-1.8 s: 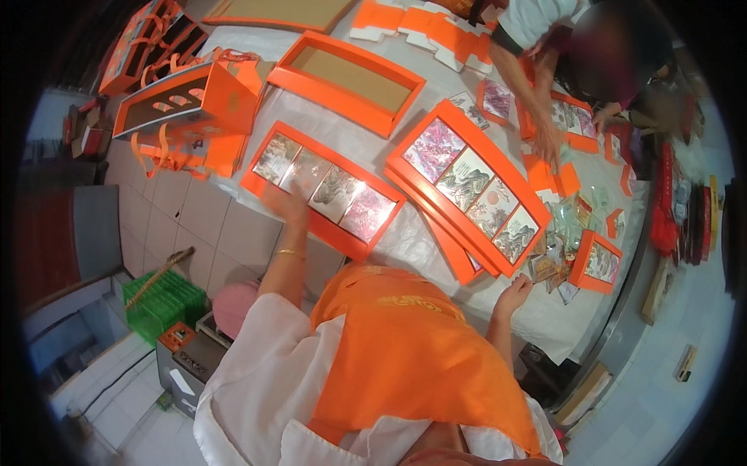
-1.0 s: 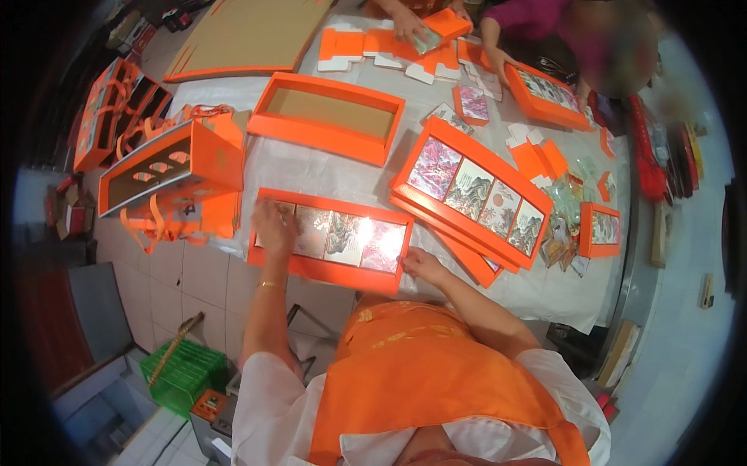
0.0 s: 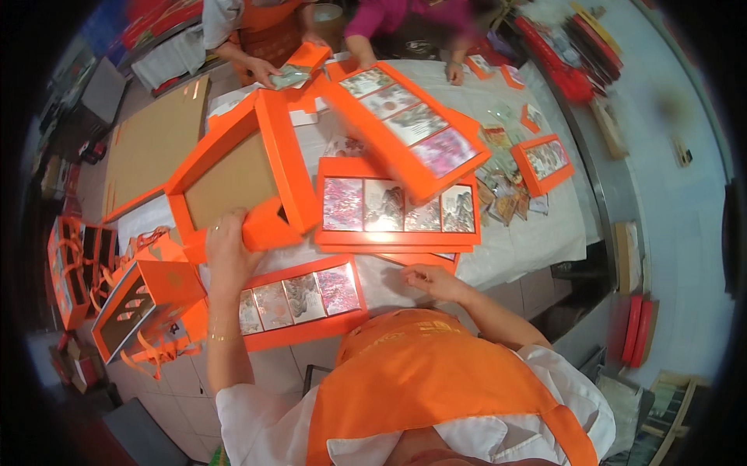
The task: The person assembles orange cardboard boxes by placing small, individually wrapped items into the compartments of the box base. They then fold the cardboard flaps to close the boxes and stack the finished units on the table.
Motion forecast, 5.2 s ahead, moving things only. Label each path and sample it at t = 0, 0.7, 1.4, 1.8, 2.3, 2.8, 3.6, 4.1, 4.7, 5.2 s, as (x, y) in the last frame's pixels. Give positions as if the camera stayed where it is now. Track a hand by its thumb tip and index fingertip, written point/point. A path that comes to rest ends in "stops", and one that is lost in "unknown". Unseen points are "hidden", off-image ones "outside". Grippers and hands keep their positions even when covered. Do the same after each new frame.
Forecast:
empty orange tray with brown bottom: (233, 181) (254, 258) (465, 194) (461, 174) (452, 181) (380, 151) (433, 211) (415, 216) (420, 225) (421, 227)
left hand: (264, 241)/(247, 214) (279, 318)/(276, 291) (361, 255)/(391, 255) (387, 209)/(364, 145) (378, 206)/(359, 148) (359, 170)/(325, 143) (374, 221)/(356, 199) (319, 213)/(305, 195) (301, 228)/(326, 206) (300, 230)/(319, 208)
right hand: (409, 285)/(402, 276) (456, 231)/(446, 221) (505, 208)/(517, 150) (469, 207)/(520, 168) (458, 222)/(517, 179) (434, 265)/(495, 187) (399, 241)/(397, 216) (373, 245)/(375, 242) (319, 221)/(317, 198) (325, 221)/(323, 207)

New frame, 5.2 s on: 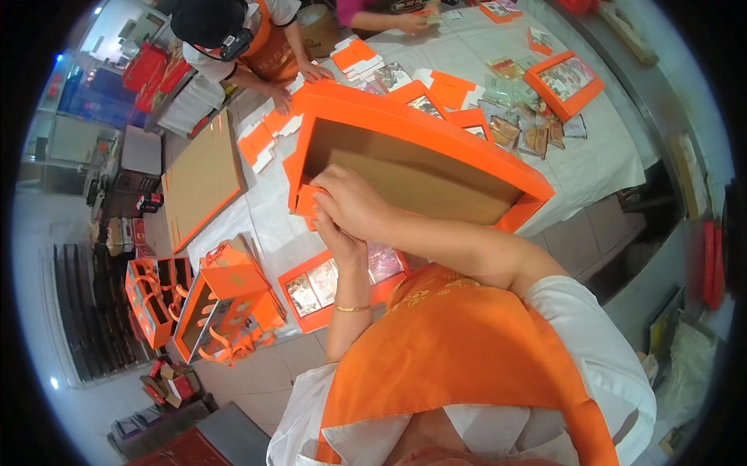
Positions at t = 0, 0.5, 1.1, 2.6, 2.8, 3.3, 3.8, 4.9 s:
empty orange tray with brown bottom: (414, 177) (418, 194) (407, 207) (413, 213) (411, 218) (413, 215) stops
left hand: (309, 210)/(326, 187) (335, 240)/(343, 223) (350, 251)/(348, 236) (369, 280)/(352, 263) (363, 279)/(351, 260) (365, 270)/(344, 254) (397, 263)/(380, 265) (398, 265)/(380, 272)
right hand: (318, 196)/(319, 185) (356, 236)/(358, 229) (365, 267)/(366, 257) (433, 256)/(422, 242) (471, 228)/(467, 214) (467, 230)/(477, 221) (481, 224)/(492, 213) (482, 227)/(489, 218)

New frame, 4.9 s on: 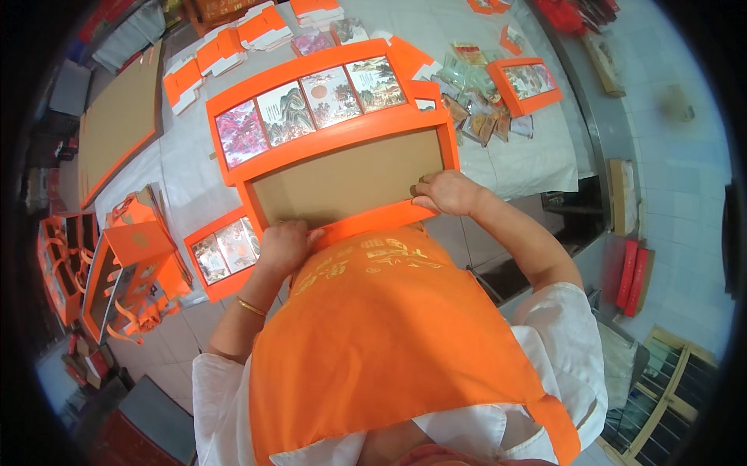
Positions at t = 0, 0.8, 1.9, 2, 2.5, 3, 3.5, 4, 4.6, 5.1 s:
empty orange tray with brown bottom: (348, 178) (352, 170) (320, 120) (296, 110) (284, 96) (301, 117) (299, 121) (323, 117) (269, 114) (293, 118)
left hand: (320, 233)/(298, 238) (251, 235)/(234, 230) (250, 132)/(281, 117) (235, 139)/(263, 121) (235, 156)/(252, 132) (277, 169)/(269, 152) (273, 176)/(268, 158) (287, 169)/(274, 155) (235, 167)/(242, 145) (359, 213)/(366, 179)
right hand: (415, 203)/(422, 195) (417, 227)/(419, 205) (393, 157)/(405, 103) (395, 150)/(417, 106) (339, 198)/(349, 181) (345, 230)/(355, 217) (345, 235)/(342, 218) (342, 235)/(340, 221) (382, 143)/(388, 95) (413, 138)/(406, 97)

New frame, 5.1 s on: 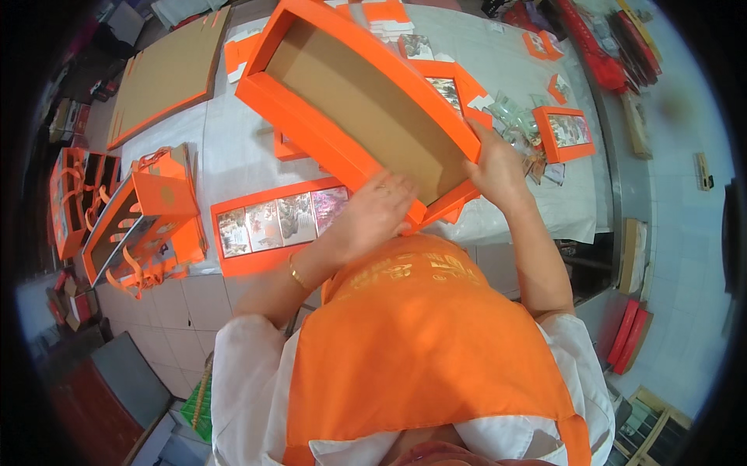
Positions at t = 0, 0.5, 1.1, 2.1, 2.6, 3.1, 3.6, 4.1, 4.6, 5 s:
empty orange tray with brown bottom: (364, 114) (471, 123) (453, 142) (440, 133) (463, 101) (411, 92) (441, 117) (455, 107) (393, 112) (388, 125)
left hand: (405, 220)/(420, 189) (472, 252)/(473, 240) (501, 267)/(482, 257) (467, 245)/(486, 222) (394, 149)/(350, 120) (381, 122)/(343, 89) (370, 112)/(366, 92) (384, 118)/(361, 81) (322, 94)/(318, 61) (275, 81)/(274, 73)
right hand: (470, 161)/(471, 122) (555, 211)/(561, 180) (549, 211)/(553, 176) (545, 207)/(552, 160) (553, 190)/(569, 150) (474, 185)/(500, 135) (474, 186)/(465, 164) (461, 182)/(465, 153) (457, 132)/(448, 127) (434, 151)/(435, 153)

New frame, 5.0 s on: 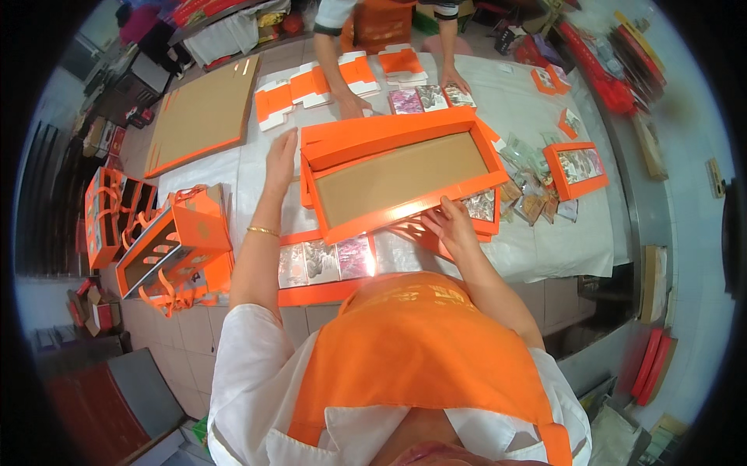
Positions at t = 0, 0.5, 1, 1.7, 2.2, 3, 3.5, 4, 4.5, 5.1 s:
left hand: (300, 135)/(300, 126) (320, 174)/(306, 145) (324, 153)/(318, 137) (323, 147)/(320, 134) (327, 155)/(325, 131) (336, 156)/(362, 127) (333, 144)/(346, 111) (338, 163)/(354, 129) (347, 165)/(356, 132) (337, 164)/(337, 130)
right hand: (444, 198)/(447, 199) (433, 220)/(433, 233) (394, 169)/(395, 171) (392, 156)/(392, 151) (384, 157)/(388, 145) (374, 155)/(371, 149) (377, 153)/(372, 143) (379, 154)/(374, 148) (437, 123)/(424, 96) (438, 129)/(425, 103)

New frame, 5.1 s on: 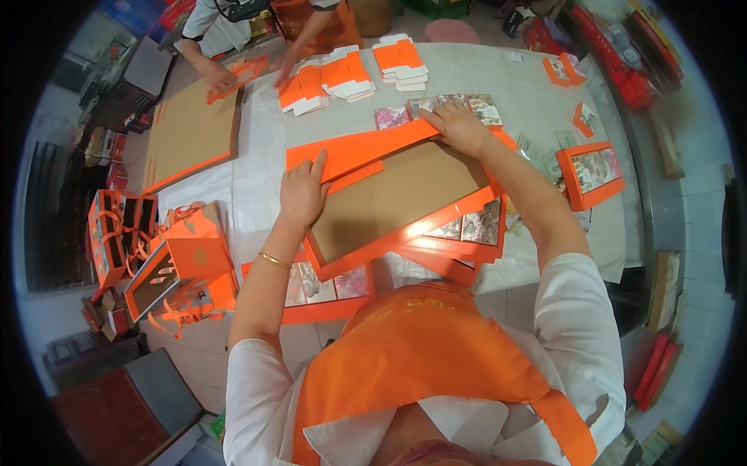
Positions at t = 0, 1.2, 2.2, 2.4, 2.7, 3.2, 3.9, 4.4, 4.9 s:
left hand: (326, 187)/(323, 151) (317, 191)/(314, 157) (305, 192)/(307, 160) (296, 198)/(283, 166) (297, 206)/(275, 177) (295, 207)/(276, 175) (294, 206)/(283, 196) (298, 215)/(298, 210) (307, 221)/(290, 200)
right hand: (436, 140)/(419, 111) (398, 159)/(375, 141) (351, 181)/(343, 164) (327, 189)/(311, 179) (328, 189)/(306, 187) (327, 188)/(305, 187) (329, 185)/(308, 183) stops

